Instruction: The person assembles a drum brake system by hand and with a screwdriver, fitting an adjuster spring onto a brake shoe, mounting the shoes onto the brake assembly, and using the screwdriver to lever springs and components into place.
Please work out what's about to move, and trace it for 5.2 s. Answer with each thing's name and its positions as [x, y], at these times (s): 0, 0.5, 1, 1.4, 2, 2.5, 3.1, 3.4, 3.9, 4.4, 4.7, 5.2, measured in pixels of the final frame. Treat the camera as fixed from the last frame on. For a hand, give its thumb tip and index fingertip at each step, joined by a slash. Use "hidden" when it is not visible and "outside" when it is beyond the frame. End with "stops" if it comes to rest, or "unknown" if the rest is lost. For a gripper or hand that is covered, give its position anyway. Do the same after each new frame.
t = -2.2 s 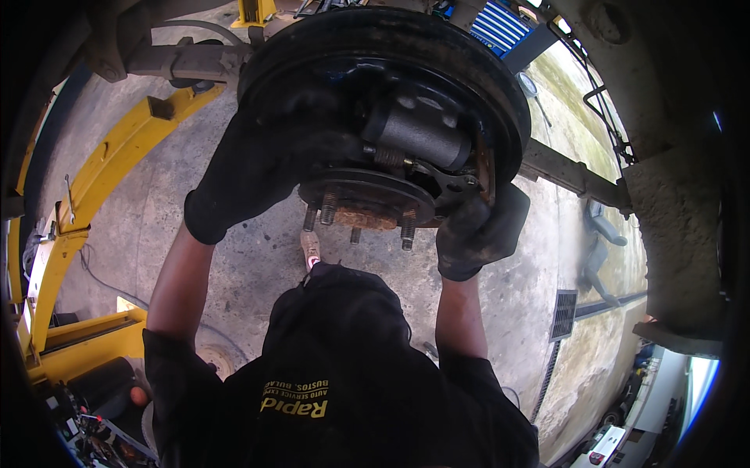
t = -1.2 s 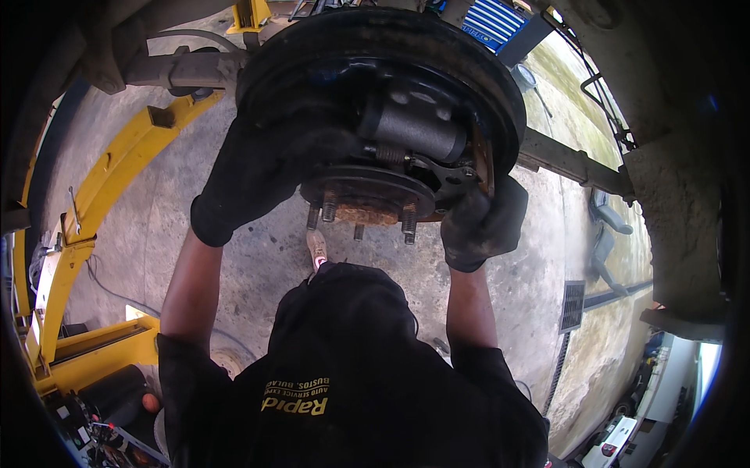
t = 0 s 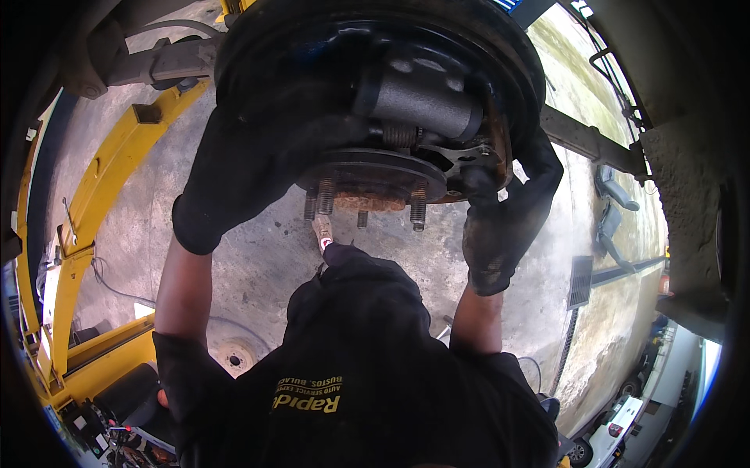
rusty curved brake shoe with lever plate: [492, 152] [495, 148] [493, 146] [494, 143] [492, 142] [493, 137] [491, 139] [491, 136] [484, 135] [487, 147] [488, 155] [490, 147]
left hand: [311, 145]/[334, 119] [330, 147]/[337, 125] [329, 142]/[342, 101] [308, 148]/[343, 133] [400, 148]/[403, 116] [394, 159]/[405, 119] [414, 189]/[436, 134] [436, 167]/[439, 111] [428, 156]/[422, 105] [418, 173]/[424, 124] [422, 180]/[427, 123] [431, 172]/[436, 123]
right hand: [465, 162]/[530, 131] [471, 159]/[530, 131] [470, 161]/[527, 129] [474, 161]/[528, 129] [470, 155]/[528, 127] [471, 156]/[526, 124] [465, 157]/[528, 126] [461, 152]/[522, 123] [466, 146]/[524, 117] [485, 153]/[573, 116] [491, 150]/[512, 94] [491, 153]/[488, 82]

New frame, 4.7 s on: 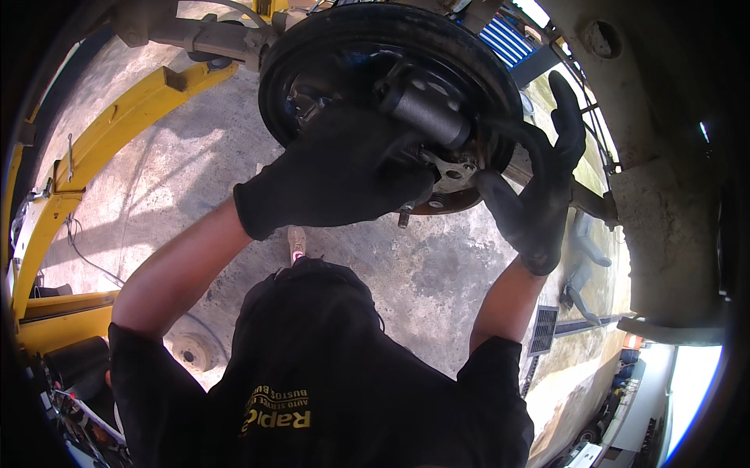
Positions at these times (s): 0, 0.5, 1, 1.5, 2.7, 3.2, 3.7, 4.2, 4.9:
left hand: [414, 182]/[426, 137] [423, 175]/[434, 137] [422, 178]/[431, 138] [422, 178]/[440, 139] [375, 124]/[372, 120] [375, 135]/[372, 123] [377, 120]/[374, 107] [372, 123]/[371, 123] [375, 116]/[368, 113]
right hand: [474, 165]/[496, 123] [473, 169]/[479, 110] [490, 168]/[478, 122] [484, 170]/[465, 118] [452, 169]/[466, 134] [450, 167]/[458, 133] [449, 165]/[470, 122] [453, 161]/[468, 144] [450, 160]/[459, 130]

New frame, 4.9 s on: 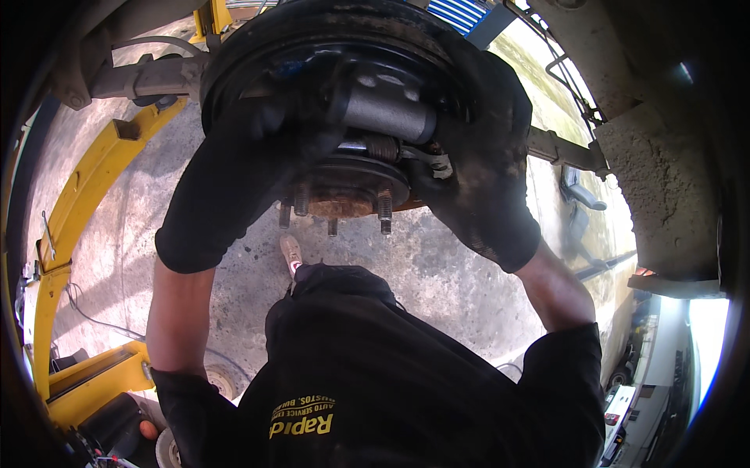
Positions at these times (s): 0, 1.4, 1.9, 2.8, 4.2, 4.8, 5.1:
left hand: [329, 126]/[322, 122] [314, 143]/[312, 106] [303, 145]/[309, 107] [314, 141]/[320, 125] [305, 160]/[305, 123] [319, 147]/[314, 128] [319, 154]/[320, 125]
right hand: [421, 152]/[425, 119] [423, 156]/[428, 122] [419, 145]/[428, 116] [423, 151]/[418, 103] [419, 154]/[422, 92] [420, 149]/[432, 124] [416, 150]/[426, 120]

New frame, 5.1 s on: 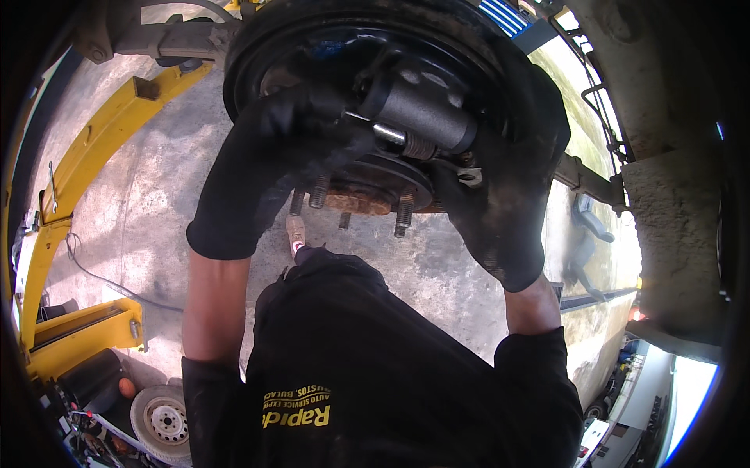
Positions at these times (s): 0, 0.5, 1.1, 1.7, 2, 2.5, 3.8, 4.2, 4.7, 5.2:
left hand: [344, 142]/[349, 112] [354, 123]/[355, 101] [350, 126]/[356, 102] [358, 149]/[348, 129] [366, 146]/[366, 129] [385, 151]/[380, 136] [384, 140]/[388, 110] [348, 132]/[350, 116] [361, 134]/[361, 125] [332, 145]/[332, 122]
right hand: [445, 155]/[463, 126] [442, 151]/[469, 128] [451, 159]/[467, 110] [446, 156]/[450, 103] [442, 154]/[463, 126] [421, 155]/[444, 108] [441, 157]/[457, 119] [443, 154]/[456, 110] [440, 157]/[454, 105] [436, 164]/[447, 113]

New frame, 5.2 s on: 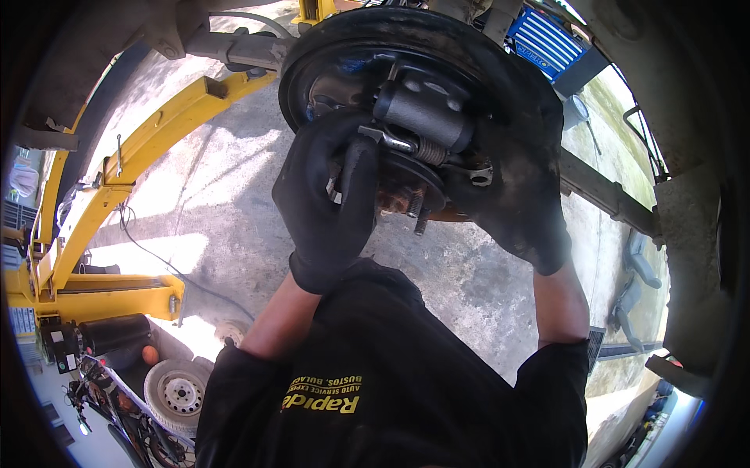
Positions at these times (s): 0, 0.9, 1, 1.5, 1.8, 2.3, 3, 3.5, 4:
rusty curved brake shoe with lever plate: [480, 177] [484, 176] [483, 175] [490, 171] [485, 167] [489, 172] [486, 175] [500, 173] [505, 184]
left hand: [361, 145]/[361, 126] [368, 137]/[389, 120] [369, 122]/[390, 108] [375, 142]/[389, 119] [369, 139]/[370, 133] [391, 129]/[398, 122] [383, 119]/[390, 117] [385, 142]/[387, 140] [394, 144]/[395, 137]
right hand: [457, 171]/[465, 124] [443, 165]/[452, 125] [434, 173]/[449, 110] [445, 162]/[483, 133] [440, 157]/[463, 100] [457, 163]/[468, 120] [452, 160]/[464, 107] [497, 189]/[527, 149] [503, 252]/[507, 240]

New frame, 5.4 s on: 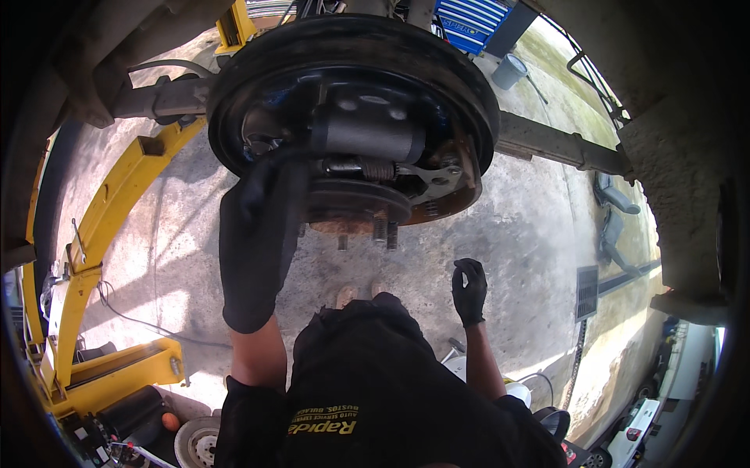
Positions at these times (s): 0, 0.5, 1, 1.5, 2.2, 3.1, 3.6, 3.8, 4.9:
left hand: [302, 165]/[307, 153] [314, 320]/[281, 266] [434, 329]/[436, 326] [365, 321]/[366, 317] [421, 423]/[421, 422] outside outside outside [326, 467]/[328, 464]
right hand: [460, 270]/[460, 265] [455, 331]/[456, 327] [411, 409]/[410, 407] [264, 432]/[261, 428] [244, 432]/[244, 428] outside outside outside outside

